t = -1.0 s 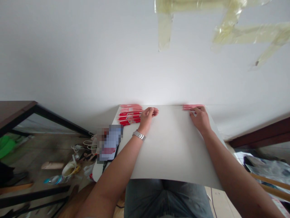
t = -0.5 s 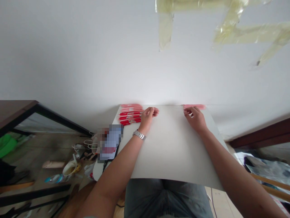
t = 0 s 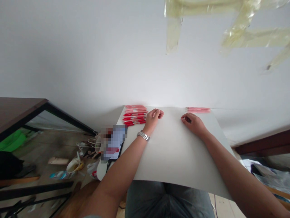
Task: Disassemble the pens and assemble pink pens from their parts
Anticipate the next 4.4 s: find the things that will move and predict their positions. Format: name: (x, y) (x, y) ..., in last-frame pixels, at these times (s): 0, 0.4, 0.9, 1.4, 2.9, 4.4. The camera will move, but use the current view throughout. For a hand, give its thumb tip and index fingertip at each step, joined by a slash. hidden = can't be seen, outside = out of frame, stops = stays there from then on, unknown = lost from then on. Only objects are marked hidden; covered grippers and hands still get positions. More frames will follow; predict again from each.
left hand: (161, 109)/(163, 114) (165, 112)/(166, 117) (158, 111)/(160, 112) (135, 110)/(136, 109) (168, 114)/(165, 115) (166, 112)/(169, 113)
right hand: (183, 120)/(182, 119) (180, 120)/(181, 118) (180, 120)/(181, 118) (180, 120)/(181, 118) (180, 120)/(181, 118) (174, 122)/(173, 122)

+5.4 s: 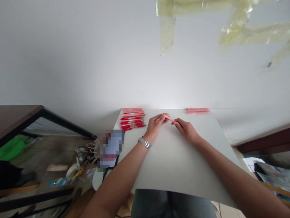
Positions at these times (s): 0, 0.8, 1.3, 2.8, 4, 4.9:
left hand: (165, 116)/(169, 117) (166, 116)/(169, 117) (168, 118)/(169, 117) (167, 116)/(167, 118) (166, 115)/(166, 117) (160, 112)/(161, 112)

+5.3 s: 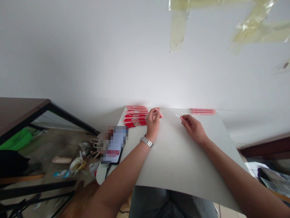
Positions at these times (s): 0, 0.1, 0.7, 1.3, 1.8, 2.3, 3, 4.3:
pink pen tip section: (160, 114) (162, 115) (163, 118) (163, 120) (165, 123) stops
small metal spring: hidden hidden hidden hidden hidden (169, 117) (164, 114) (162, 119)
left hand: (161, 110)/(162, 111) (163, 111)/(163, 112) (163, 120)/(165, 116) (164, 120)/(165, 115) (168, 116)/(167, 111) (169, 117)/(170, 117) (163, 113)/(162, 113) (163, 119)/(165, 119)

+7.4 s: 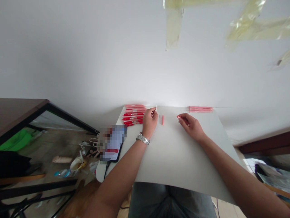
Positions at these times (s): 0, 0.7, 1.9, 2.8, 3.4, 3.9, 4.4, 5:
left hand: (156, 112)/(158, 110) (158, 116)/(160, 114) (159, 115)/(160, 113) (173, 122)/(173, 120) (172, 121)/(173, 120) (167, 118)/(169, 117) (167, 119)/(168, 117) (162, 116)/(165, 115)

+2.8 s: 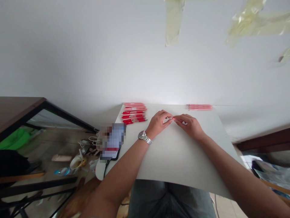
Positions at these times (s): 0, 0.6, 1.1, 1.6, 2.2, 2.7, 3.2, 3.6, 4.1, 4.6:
left hand: (172, 120)/(173, 118) (172, 119)/(173, 118) (167, 116)/(168, 115) (167, 117)/(168, 115) (162, 114)/(165, 113) (159, 114)/(163, 112) (160, 114)/(163, 113) (162, 115)/(164, 114) (160, 115)/(163, 114) (159, 114)/(162, 114)
right hand: (176, 121)/(173, 119) (176, 120)/(175, 117) (180, 117)/(180, 115) (180, 117)/(179, 116) (180, 117)/(178, 116) (181, 116)/(179, 115) stops

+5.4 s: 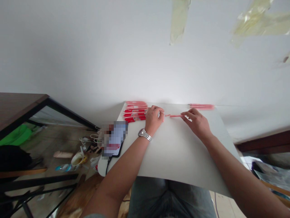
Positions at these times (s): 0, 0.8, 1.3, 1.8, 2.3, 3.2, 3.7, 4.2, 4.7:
right hand: (183, 116)/(182, 115) (183, 116)/(182, 114) (183, 116)/(181, 114) (182, 117)/(179, 114) (184, 116)/(180, 113) (181, 119)/(182, 120) (181, 117)/(183, 119) (187, 113)/(191, 119) (186, 113)/(190, 118)

